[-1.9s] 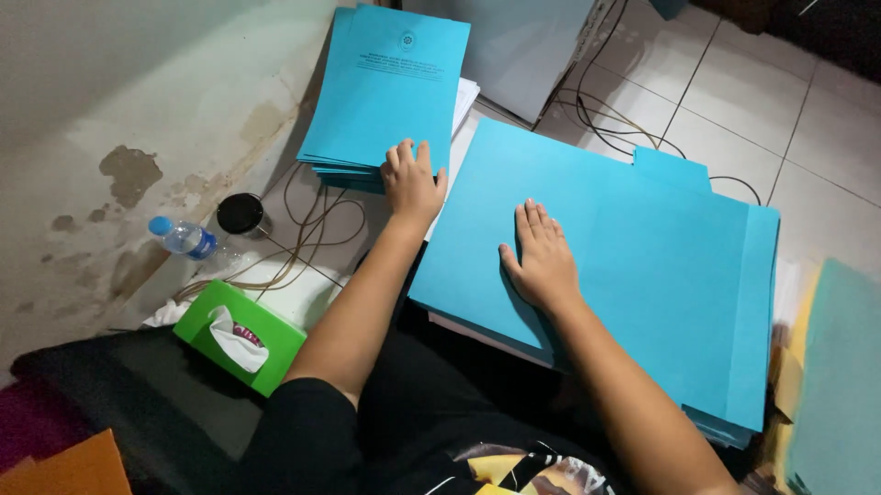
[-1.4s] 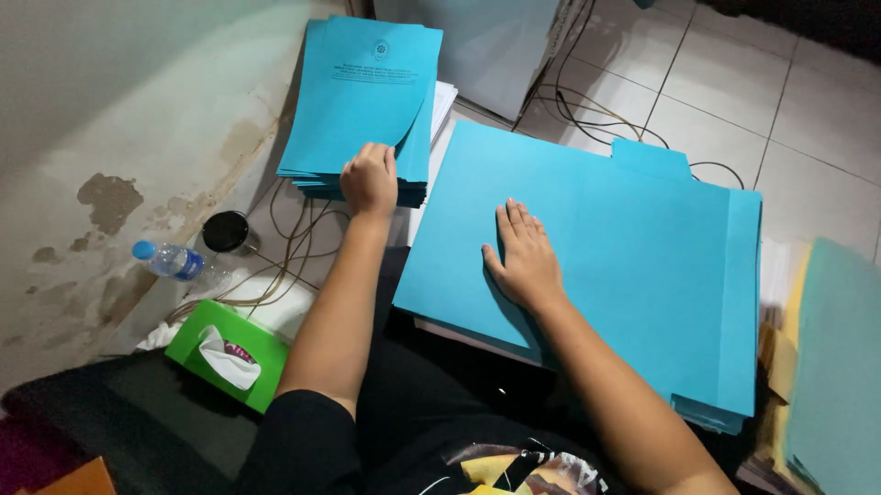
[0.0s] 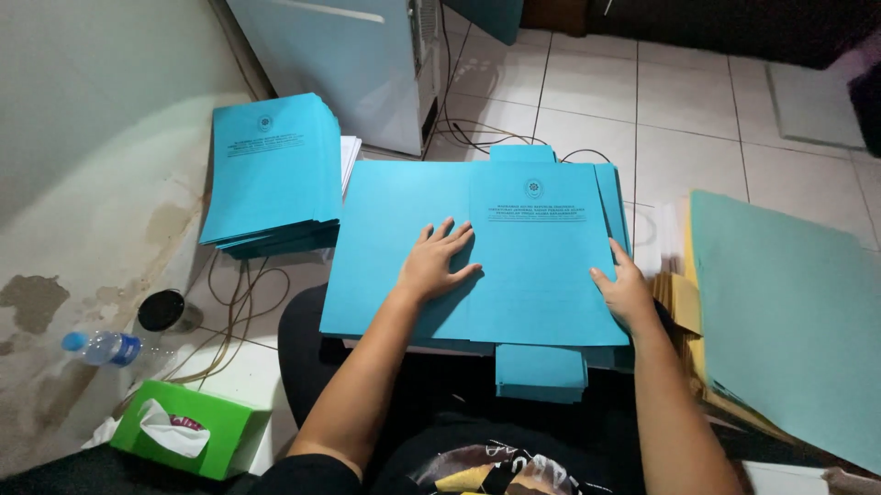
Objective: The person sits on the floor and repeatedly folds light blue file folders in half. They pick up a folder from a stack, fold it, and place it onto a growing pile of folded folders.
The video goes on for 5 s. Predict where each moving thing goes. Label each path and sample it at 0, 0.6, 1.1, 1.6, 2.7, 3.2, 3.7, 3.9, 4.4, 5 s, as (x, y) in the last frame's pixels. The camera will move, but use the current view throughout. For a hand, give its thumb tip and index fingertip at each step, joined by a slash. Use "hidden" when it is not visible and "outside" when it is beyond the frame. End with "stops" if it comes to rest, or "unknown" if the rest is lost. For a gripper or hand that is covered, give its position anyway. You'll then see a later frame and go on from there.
light blue file folder with printed emblem: (541, 253) (541, 251) (541, 251) (540, 246) (471, 242) (480, 252) (483, 251) (483, 254) (485, 254) (477, 254)
left hand: (479, 266)/(474, 230) (478, 267)/(474, 231) (476, 266)/(474, 232) (477, 264)/(474, 230) (437, 248)/(445, 232) (360, 263)/(357, 264) (467, 213)/(465, 196) (486, 218)/(484, 204) (483, 224)/(482, 206) (487, 225)/(481, 207)
right hand: (598, 267)/(615, 240) (610, 272)/(613, 252) (609, 273)/(611, 251) (612, 271)/(610, 250) (459, 293)/(467, 255) (455, 311)/(462, 264) (454, 304)/(465, 261) (465, 293)/(474, 265) (541, 276)/(572, 251) (565, 222)/(582, 195)

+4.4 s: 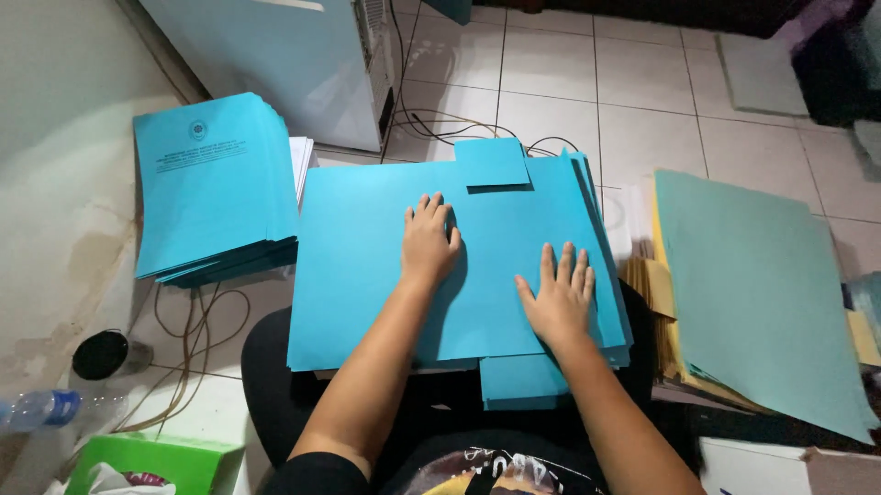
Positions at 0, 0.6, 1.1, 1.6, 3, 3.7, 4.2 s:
left hand: (452, 228)/(449, 209) (457, 229)/(449, 210) (456, 226)/(444, 209) (459, 229)/(446, 214) (457, 229)/(447, 201) (455, 226)/(443, 203) (486, 261)/(472, 226)
right hand: (517, 279)/(547, 249) (537, 219)/(552, 188) (533, 183)/(542, 157) (559, 322)/(554, 259) (469, 172)/(490, 162) (529, 183)/(544, 159) (535, 243)/(562, 214)

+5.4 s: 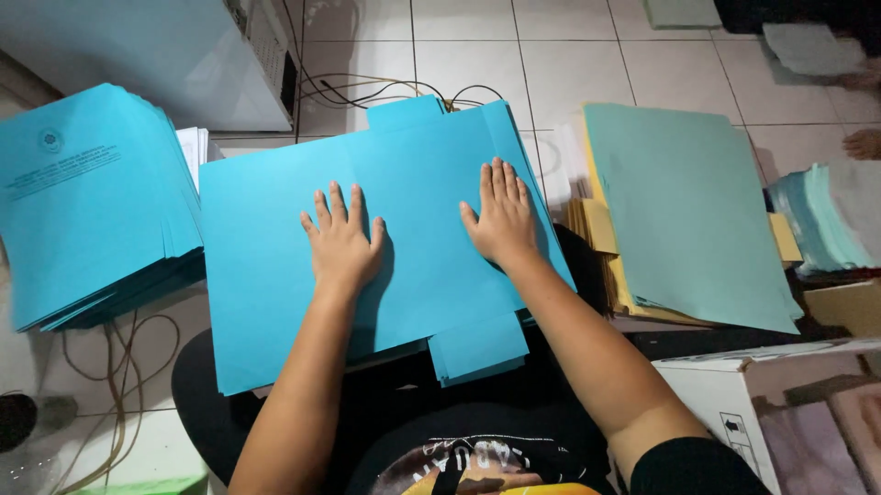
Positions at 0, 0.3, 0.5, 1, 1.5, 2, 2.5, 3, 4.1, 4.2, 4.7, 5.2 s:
left hand: (380, 221)/(355, 190) (380, 224)/(359, 191) (372, 225)/(351, 192) (367, 218)/(339, 191) (366, 220)/(337, 194) (431, 185)/(425, 151) (363, 139)/(350, 122) (390, 313)/(369, 270) (182, 236)/(153, 232) (185, 236)/(130, 228) (182, 248)/(149, 251) (182, 248)/(158, 241)
right hand: (462, 206)/(486, 168) (406, 209)/(416, 165) (355, 186)/(359, 144) (453, 164)/(484, 132) (439, 311)/(451, 262) (468, 248)/(492, 207) (467, 246)/(491, 202) (471, 250)/(486, 210) (336, 249)/(344, 202) stops

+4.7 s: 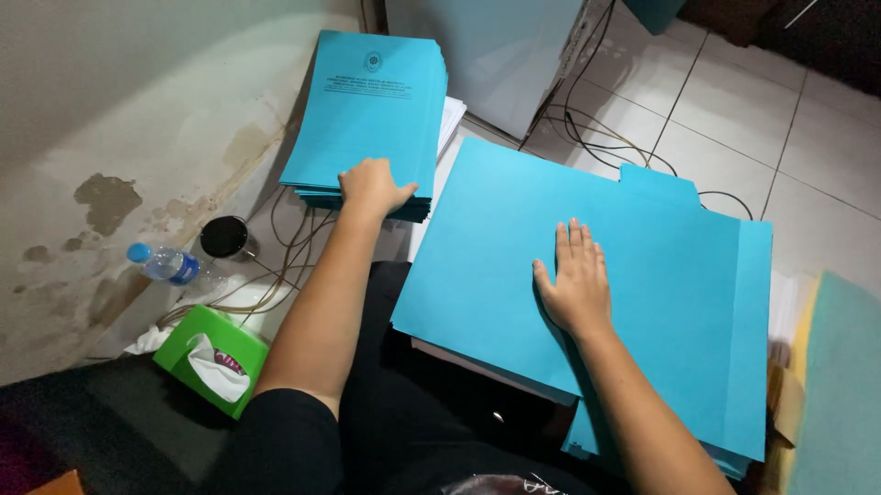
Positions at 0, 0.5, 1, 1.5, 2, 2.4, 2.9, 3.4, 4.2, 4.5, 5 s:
light blue file folder with printed emblem: (362, 110) (362, 110) (362, 110) (362, 110) (362, 110) (361, 108) (361, 109) (364, 139) (637, 281) (660, 316) (652, 312)
left hand: (411, 188)/(385, 175) (408, 187)/(393, 171) (414, 179)/(395, 167) (411, 183)/(390, 163) (407, 187)/(389, 170) (402, 198)/(392, 198) (395, 189)/(399, 169) (411, 241)/(407, 180) (608, 400)/(651, 388) (574, 304)/(583, 271) (568, 308)/(581, 268)
right hand: (535, 263)/(560, 229) (534, 263)/(559, 229) (535, 263)/(560, 228) (537, 263)/(561, 230) (537, 262)/(561, 229) (537, 262)/(561, 229) (536, 262)/(560, 229) (536, 261)/(560, 227) (651, 339)/(654, 324) (717, 367)/(741, 336) (712, 363)/(731, 340)

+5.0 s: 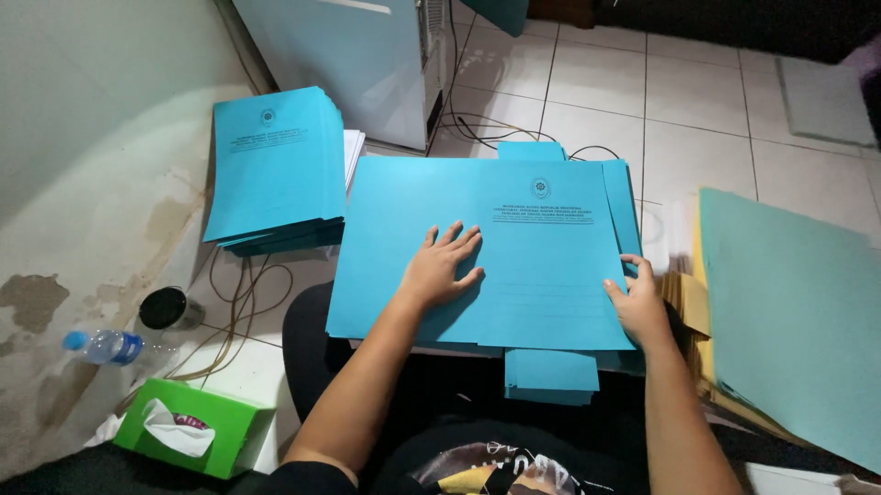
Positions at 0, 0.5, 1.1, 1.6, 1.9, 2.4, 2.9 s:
light blue file folder with printed emblem: (548, 253) (550, 255) (549, 255) (548, 250) (546, 246) (489, 239) (486, 255)
left hand: (481, 272)/(483, 236) (482, 272)/(484, 237) (479, 274)/(485, 242) (481, 273)/(487, 242) (482, 273)/(487, 243) (456, 241)/(469, 222) (449, 201)/(443, 171)
right hand: (613, 283)/(625, 259) (618, 282)/(630, 267) (619, 282)/(622, 265) (614, 276)/(622, 257) (635, 250)/(619, 223) (471, 298)/(474, 263) (469, 302)/(476, 260)

